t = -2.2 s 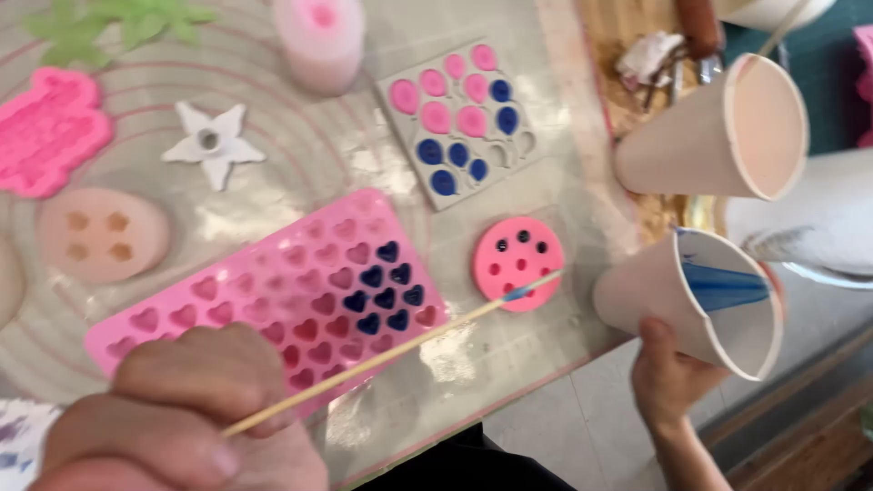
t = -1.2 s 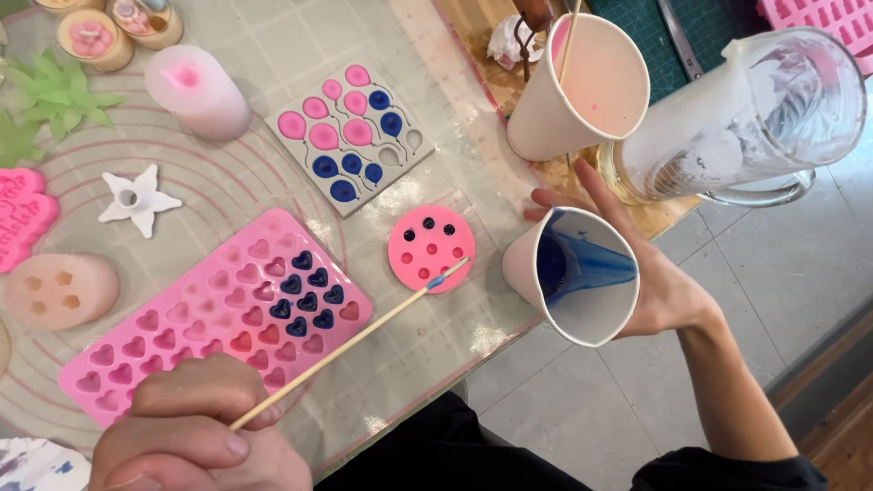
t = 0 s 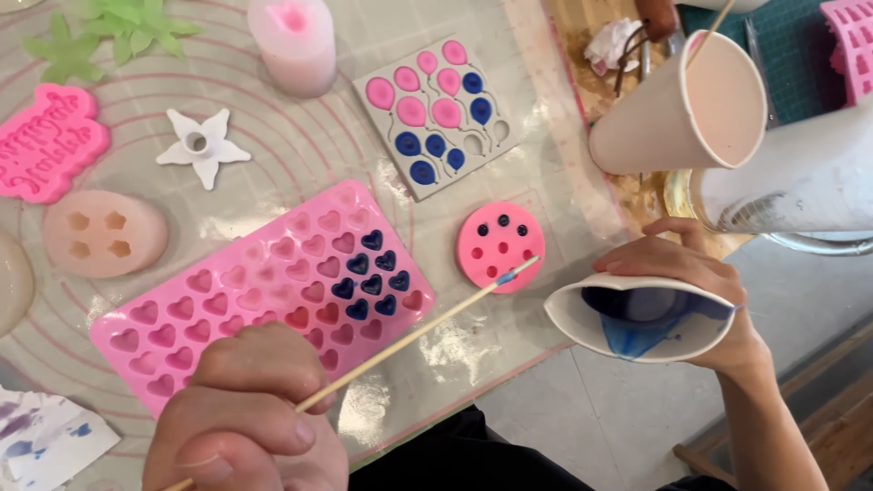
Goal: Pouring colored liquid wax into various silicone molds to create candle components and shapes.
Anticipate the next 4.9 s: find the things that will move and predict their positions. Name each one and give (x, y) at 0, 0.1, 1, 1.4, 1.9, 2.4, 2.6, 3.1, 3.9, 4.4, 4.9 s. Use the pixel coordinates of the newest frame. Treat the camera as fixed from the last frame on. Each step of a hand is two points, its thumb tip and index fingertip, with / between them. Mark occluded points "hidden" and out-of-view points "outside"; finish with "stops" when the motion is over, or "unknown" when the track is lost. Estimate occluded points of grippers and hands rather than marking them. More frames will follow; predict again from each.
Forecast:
paper cup of blue wax: (638, 314) (635, 312) (637, 331) (638, 330) (635, 326) (629, 324) (632, 321) (626, 322) (617, 298) (606, 287) (593, 280)
wooden skewer with blue tip: (375, 361) (377, 357) (543, 381) (565, 387) (571, 387) (576, 383) (560, 386) (552, 379) (369, 386) (370, 388) (362, 382)
left hand: (208, 464)/(290, 425) (203, 456)/(286, 425) (596, 413)/(536, 397) (611, 451)/(550, 417) (623, 476)/(554, 442) (614, 477)/(564, 438) (599, 479)/(544, 451) (597, 475)/(541, 444) (278, 477)/(224, 490) (305, 457)/(246, 479) (303, 450)/(238, 474)
right hand: (602, 321)/(622, 274) (599, 315)/(618, 270) (627, 303)/(624, 279) (609, 308)/(626, 278) (609, 299)/(624, 275) (599, 303)/(617, 277) (592, 313)/(619, 272) (587, 312)/(611, 270) (575, 312)/(596, 263) (576, 301)/(589, 258) (570, 297)/(579, 252)

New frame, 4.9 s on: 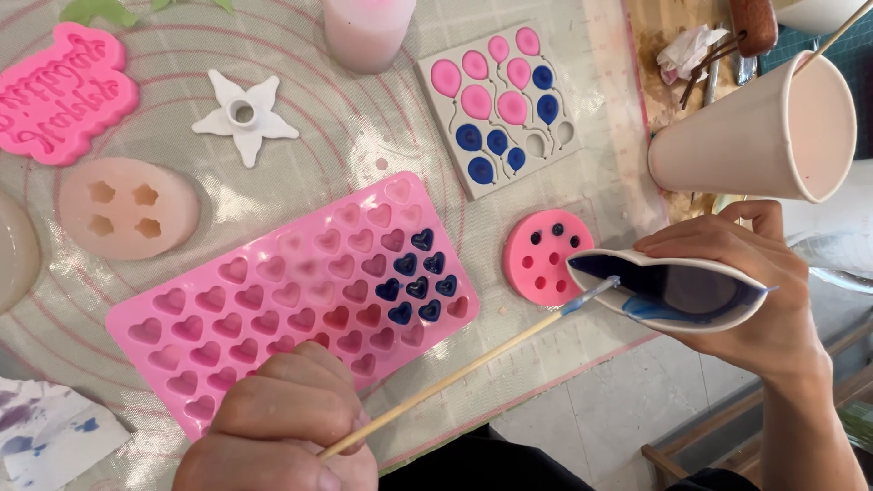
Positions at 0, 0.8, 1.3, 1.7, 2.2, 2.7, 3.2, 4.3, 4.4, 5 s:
paper cup of blue wax: (668, 288) (653, 282) (652, 281) (676, 283) (688, 289) (678, 288) (674, 287) (673, 286) (672, 286) (684, 285)
wooden skewer with blue tip: (461, 372) (461, 371) (459, 370) (456, 363) (454, 359) (454, 359) (454, 360) (453, 360) (454, 361) (458, 354)
left hand: (396, 441)/(328, 462) (328, 486)/(321, 471) (321, 485)/(321, 468) (298, 479)/(321, 462) (326, 465)/(314, 454) (317, 464)/(317, 448) (333, 467)/(306, 456) (334, 468)/(310, 455) (332, 471)/(314, 454) (241, 477)/(317, 447)

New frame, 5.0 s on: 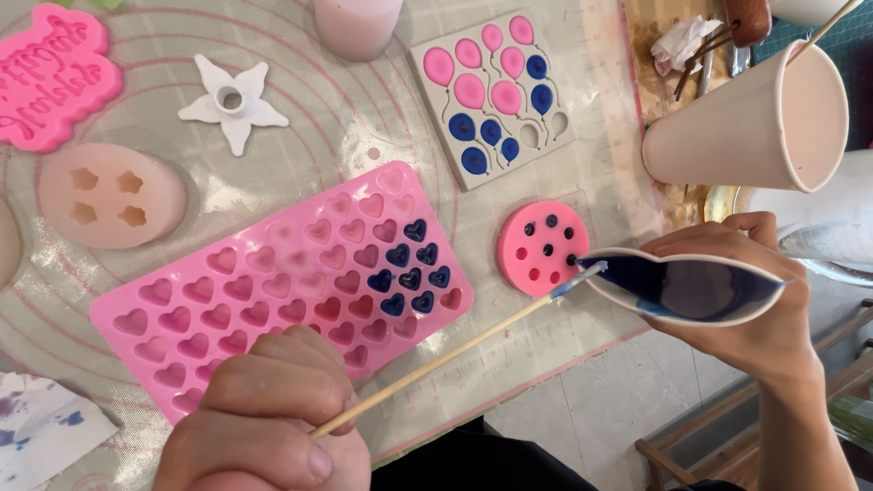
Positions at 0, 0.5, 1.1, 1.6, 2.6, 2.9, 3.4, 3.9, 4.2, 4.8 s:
paper cup of blue wax: (681, 285) (674, 280) (642, 275) (635, 275) (641, 274) (680, 288) (661, 300) (653, 302) (650, 300) (642, 301)
left hand: (229, 482)/(308, 450) outside/(307, 452) (229, 487)/(311, 459) outside/(297, 461) outside/(305, 466) (223, 483)/(304, 453) (214, 476)/(305, 444) stops
right hand: (636, 303)/(663, 258) (630, 292)/(657, 242) (605, 293)/(628, 241) (606, 288)/(625, 239) (607, 293)/(627, 238) (626, 297)/(652, 246) (614, 315)/(645, 262) (611, 326)/(636, 265) stops

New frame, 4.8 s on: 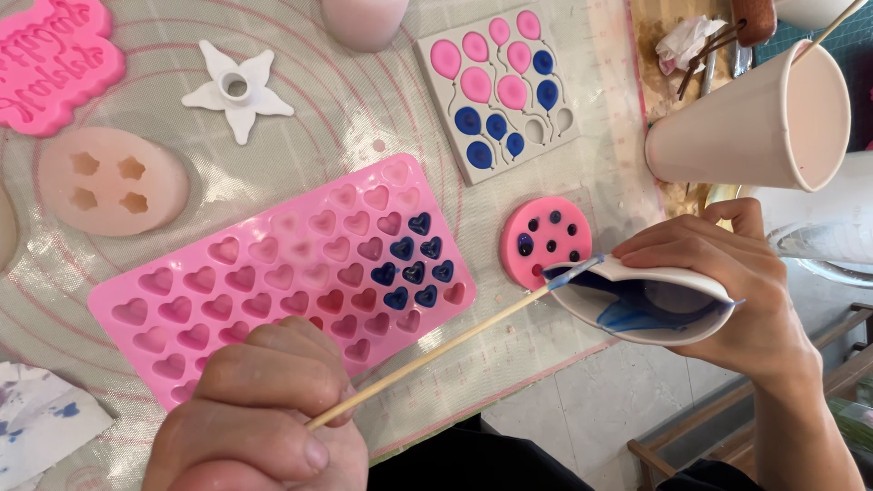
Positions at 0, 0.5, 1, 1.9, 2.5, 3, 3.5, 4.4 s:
paper cup of blue wax: (641, 300) (638, 298) (634, 296) (639, 296) (678, 301) (666, 299) (658, 300) (683, 295)
right hand: (608, 329)/(629, 266) (605, 329)/(629, 267) (607, 326)/(625, 264) (609, 326)/(633, 264) (635, 316)/(663, 264) (634, 322)/(655, 265) (634, 321)/(650, 263) (631, 313)/(658, 260)

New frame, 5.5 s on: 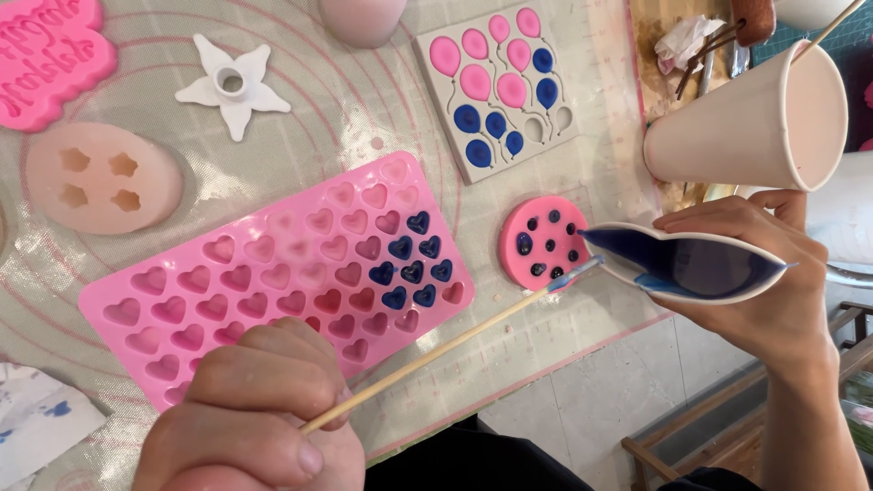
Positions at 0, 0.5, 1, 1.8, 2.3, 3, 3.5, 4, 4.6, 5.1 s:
paper cup of blue wax: (685, 263) (683, 262) (681, 260) (682, 259) (691, 259) (674, 251) (652, 249) stops
right hand: (646, 277)/(675, 231) (646, 280)/(674, 230) (646, 276)/(672, 227) (649, 270)/(675, 223) (648, 268)/(680, 222) (630, 264)/(664, 213) (609, 264)/(641, 218) stops

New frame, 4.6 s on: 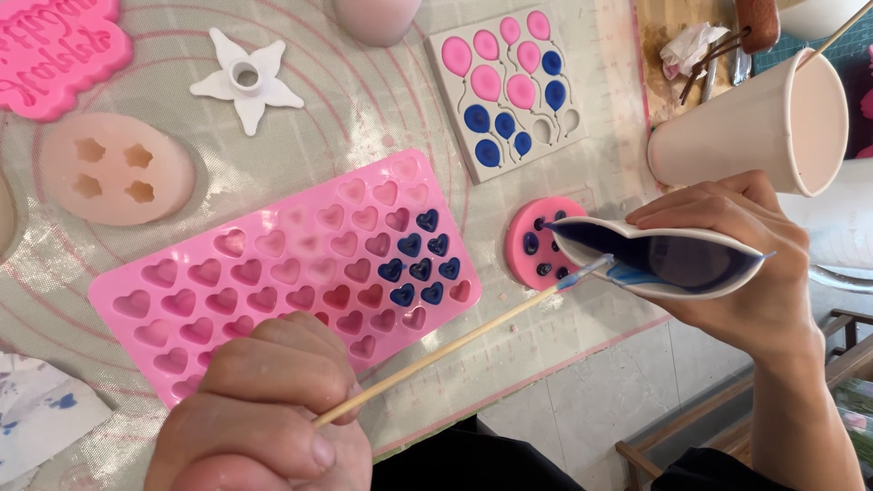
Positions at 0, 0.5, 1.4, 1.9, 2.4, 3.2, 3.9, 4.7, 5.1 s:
paper cup of blue wax: (657, 256) (662, 256) (663, 257) (664, 259) (672, 259) (686, 311) (681, 349) (654, 426) outside
wooden skewer with blue tip: (456, 345) (459, 345) (458, 346) (457, 344) (457, 345) outside outside outside hidden
left hand: (236, 471)/(311, 440) (228, 471)/(312, 437) (223, 473)/(310, 439) (223, 473)/(310, 437) (207, 485)/(310, 438) outside outside outside unknown
right hand: (615, 267)/(647, 227) (614, 264)/(649, 227) (619, 267)/(654, 230) (621, 268)/(652, 232) (626, 264)/(664, 227) (627, 326)/(699, 300) (609, 357)/(733, 327) (562, 389)/(713, 416) outside/(550, 482)

